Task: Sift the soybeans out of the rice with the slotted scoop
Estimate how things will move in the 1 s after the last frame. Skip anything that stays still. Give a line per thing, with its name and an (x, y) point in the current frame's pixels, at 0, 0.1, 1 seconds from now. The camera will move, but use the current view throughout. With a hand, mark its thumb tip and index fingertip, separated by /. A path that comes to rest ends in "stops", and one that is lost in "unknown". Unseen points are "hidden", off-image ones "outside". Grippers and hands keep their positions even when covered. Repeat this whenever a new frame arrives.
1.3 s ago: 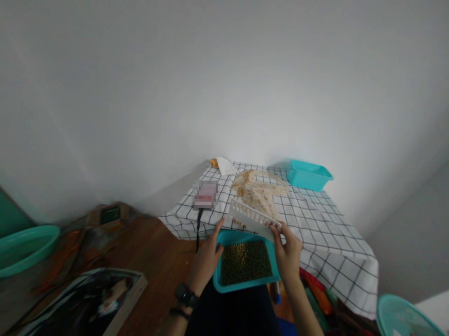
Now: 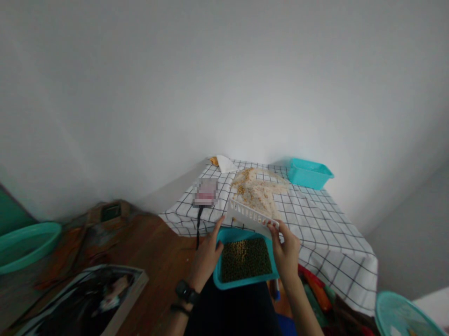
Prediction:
white slotted scoop: (252, 218) (253, 218) (274, 228)
right hand: (270, 226)/(266, 229) (271, 227)/(266, 227) (297, 237)/(291, 238)

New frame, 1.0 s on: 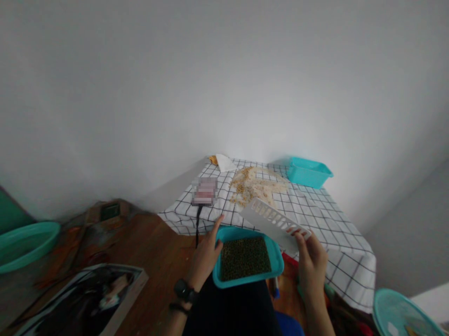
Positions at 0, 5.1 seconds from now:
white slotted scoop: (274, 227) (288, 215)
left hand: (219, 241)/(221, 217) (228, 246)/(229, 241)
right hand: (296, 235)/(290, 236) (304, 211)/(303, 206)

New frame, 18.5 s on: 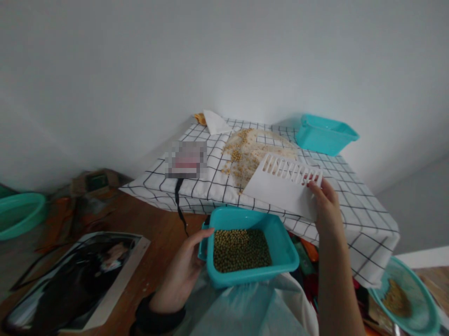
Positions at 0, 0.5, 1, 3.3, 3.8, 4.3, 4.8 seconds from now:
white slotted scoop: (286, 185) (291, 183) (288, 183) (275, 180) stops
teal plastic tub with soybeans: (248, 245) (248, 245) (249, 246) (240, 239) stops
left hand: (216, 233)/(220, 229) (215, 232)/(217, 230) (215, 231)/(218, 229) (206, 221)/(209, 217) stops
right hand: (309, 181)/(304, 177) (313, 182)/(309, 178) (311, 182)/(307, 177) (298, 175)/(295, 170) (298, 174)/(294, 170) (297, 176)/(293, 170) (300, 179)/(296, 172)

